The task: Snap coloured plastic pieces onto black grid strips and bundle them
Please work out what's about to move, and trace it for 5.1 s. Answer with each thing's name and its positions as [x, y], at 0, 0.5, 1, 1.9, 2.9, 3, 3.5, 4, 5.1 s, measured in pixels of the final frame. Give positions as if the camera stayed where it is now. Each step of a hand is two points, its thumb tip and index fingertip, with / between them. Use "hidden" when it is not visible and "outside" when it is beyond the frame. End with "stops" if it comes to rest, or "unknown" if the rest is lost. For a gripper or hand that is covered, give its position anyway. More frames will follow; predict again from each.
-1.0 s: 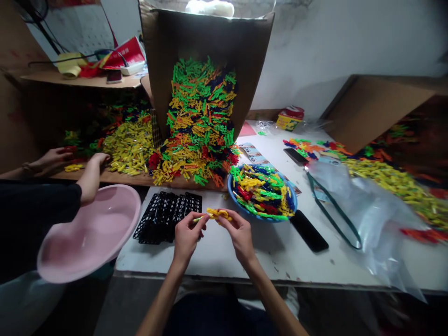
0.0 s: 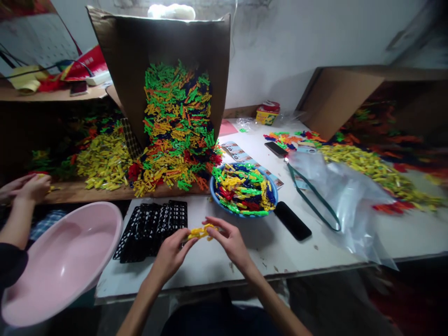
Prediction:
black grid strip: hidden [203, 222] [203, 232] [196, 244] [193, 249] [193, 250] [194, 251] [194, 251] [201, 245]
yellow plastic piece: [200, 231] [215, 241] [187, 217] [188, 205] [193, 208] [193, 207] [192, 209] [193, 209] [205, 212]
green plastic piece: hidden hidden [248, 234] [203, 203] [203, 207] [204, 208] [206, 208] [205, 210] [216, 207]
left hand: [193, 237]/[191, 237] [209, 251]/[211, 247] [192, 226]/[195, 225] [194, 211]/[194, 209] [194, 214]/[194, 214] [194, 214]/[194, 214] [196, 213]/[193, 215] [195, 216]/[193, 216] [191, 236]/[191, 229]
right hand: [210, 225]/[208, 216] [258, 215]/[253, 212] [242, 235]/[245, 233] [201, 215]/[200, 215] [197, 216]/[200, 213] [198, 216]/[200, 214] [199, 216]/[201, 214] [198, 218]/[200, 216] [204, 219]/[202, 217]

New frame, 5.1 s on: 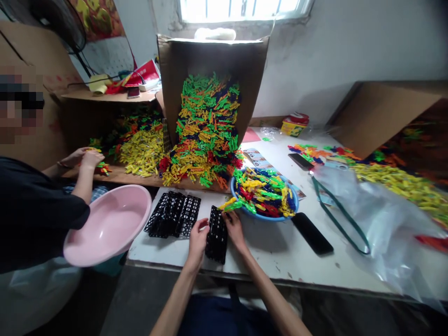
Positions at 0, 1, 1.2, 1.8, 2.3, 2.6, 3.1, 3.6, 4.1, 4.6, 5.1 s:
black grid strip: [217, 236] [220, 247] [219, 243] [221, 233] [221, 233] [221, 233] [221, 233] [221, 233] [221, 235] stops
yellow plastic piece: [225, 207] [218, 211] [214, 207] [214, 201] stops
green plastic piece: [236, 204] [225, 211] [221, 207] [220, 200] [220, 200] [220, 200] [220, 200] [220, 200] [221, 202] [221, 204] [223, 205]
red plastic piece: hidden hidden hidden hidden [246, 172] [208, 197] [202, 217] [196, 213] [208, 209] [211, 212] [211, 211]
dark blue plastic piece: hidden hidden hidden hidden hidden [291, 205] [293, 201] [236, 203] [230, 205] [228, 208] [231, 214]
left hand: [209, 226]/[209, 220] [199, 211]/[199, 200] [214, 215]/[214, 207] [207, 203]/[211, 191] [247, 176]/[245, 175] [216, 205]/[211, 203] [209, 226]/[208, 223] [210, 219]/[207, 217] [211, 215]/[211, 210] [212, 217]/[213, 216] [214, 216]/[216, 214]
right hand: [223, 213]/[220, 212] [222, 220]/[221, 216] [221, 217]/[219, 212] [235, 221]/[229, 212] [262, 187]/[262, 190] [295, 203]/[296, 203] [301, 208]/[296, 212] [229, 215]/[228, 214] [223, 212]/[223, 207] [224, 214]/[224, 211] [228, 214]/[225, 211]

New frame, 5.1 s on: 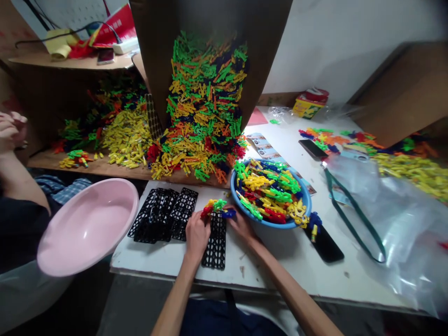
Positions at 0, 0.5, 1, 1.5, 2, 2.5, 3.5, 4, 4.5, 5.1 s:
black grid strip: [215, 243] [215, 242] [217, 240] [212, 243] [207, 244] [207, 244] [207, 244] [209, 251] [211, 249] [212, 248]
dark blue plastic piece: [229, 213] [225, 208] [227, 209] [222, 209] [224, 209] [224, 209] [224, 209] [225, 207] stops
dark blue plastic piece: [314, 223] [314, 223] [314, 223] [320, 222] [294, 237] [254, 239] [220, 219] [222, 214] [229, 224] [231, 220]
yellow plastic piece: hidden hidden hidden hidden [291, 243] [241, 258] [196, 223] [203, 217] [209, 218] [213, 217]
left hand: [209, 217]/[211, 215] [210, 217]/[211, 213] [212, 213]/[213, 210] [210, 224]/[195, 211] [233, 258]/[237, 244] [234, 242]/[246, 236] [203, 234]/[203, 231] [204, 231]/[204, 229] [212, 230]/[210, 228] [210, 222]/[212, 216]
right hand: [226, 214]/[222, 210] [225, 215]/[223, 212] [223, 214]/[222, 204] [318, 226]/[327, 225] [281, 240]/[282, 228] [261, 247]/[268, 246] [217, 223]/[220, 227] [218, 220]/[220, 223] [220, 225]/[220, 219] [220, 224]/[221, 223]

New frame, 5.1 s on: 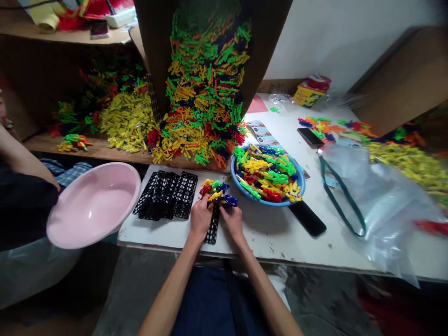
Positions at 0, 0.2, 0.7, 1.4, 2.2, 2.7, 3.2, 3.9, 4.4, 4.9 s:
dark blue plastic piece: [230, 201] [229, 200] [225, 200] [224, 198] [221, 194] [220, 195] [222, 192] [222, 192] [222, 192] hidden
black smartphone: [308, 218] [308, 218] [308, 218] [308, 218] [308, 218] [308, 218] [299, 208] [314, 227] [305, 228] [305, 228]
dark blue plastic piece: hidden hidden hidden hidden hidden hidden hidden [280, 225] [207, 218] [201, 207]
left hand: [210, 203]/[213, 198] [210, 200]/[211, 195] [212, 198]/[208, 196] [212, 201]/[210, 198] [209, 204]/[210, 198] [208, 207]/[208, 202] [242, 242]/[240, 234] [293, 237]/[298, 238] [202, 239]/[202, 233] [206, 218]/[202, 214]
right hand: [220, 204]/[220, 203] [220, 204]/[219, 205] [219, 201]/[220, 198] [220, 201]/[222, 195] [219, 200]/[220, 200] [220, 203]/[220, 199] [302, 218]/[308, 205] [312, 231]/[323, 225] [256, 177]/[256, 177] unknown

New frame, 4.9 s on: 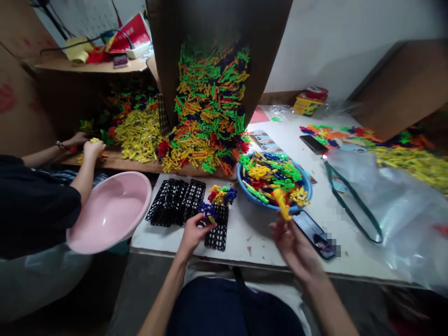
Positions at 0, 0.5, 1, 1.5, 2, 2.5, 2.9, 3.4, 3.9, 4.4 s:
black grid strip: [218, 228] [218, 224] [216, 227] [226, 235] [227, 236] [217, 238] [218, 236] [217, 236] [218, 235] [220, 226]
dark blue plastic piece: [209, 212] [210, 198] [210, 195] [216, 204] [218, 205] [212, 205] [211, 206] [211, 205] [212, 206] [209, 204]
yellow plastic piece: hidden [243, 209] [224, 202] [231, 211] [235, 211] [220, 210] [217, 209] [219, 208] [222, 209] [217, 207]
left hand: [214, 222]/[210, 219] [213, 205]/[212, 203] [214, 203]/[214, 201] [218, 211]/[218, 207] [218, 212]/[216, 207] [219, 219]/[219, 216] [219, 216]/[216, 216] stops

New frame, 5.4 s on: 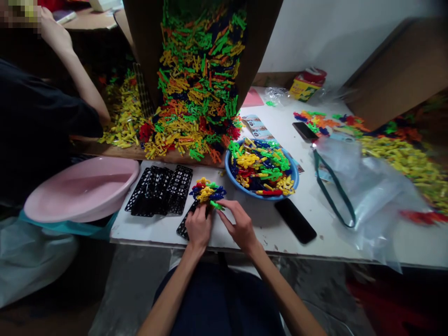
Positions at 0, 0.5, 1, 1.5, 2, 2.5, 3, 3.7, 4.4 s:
black grid strip: [189, 221] [189, 223] [191, 217] [195, 222] [195, 222] [196, 224] [198, 220] [198, 227] [192, 223]
red plastic piece: hidden hidden [275, 192] [242, 209] [183, 204] [192, 198] [197, 198] [195, 201] [194, 202]
green plastic piece: hidden hidden hidden hidden hidden hidden hidden [273, 171] [209, 209]
left hand: [208, 209]/[208, 205] [210, 207]/[208, 209] [209, 211]/[206, 213] [237, 225]/[239, 221] [191, 211]/[188, 209] [193, 202]/[193, 206] [195, 203]/[194, 206] [192, 209]/[192, 204] [214, 227]/[211, 223]
right hand: [221, 213]/[217, 203] [218, 205]/[214, 199] [238, 196]/[236, 186] [251, 223]/[239, 217] [211, 202]/[203, 192] [205, 196]/[202, 195] [206, 196]/[203, 194] [258, 176]/[259, 172] [216, 232]/[213, 227]

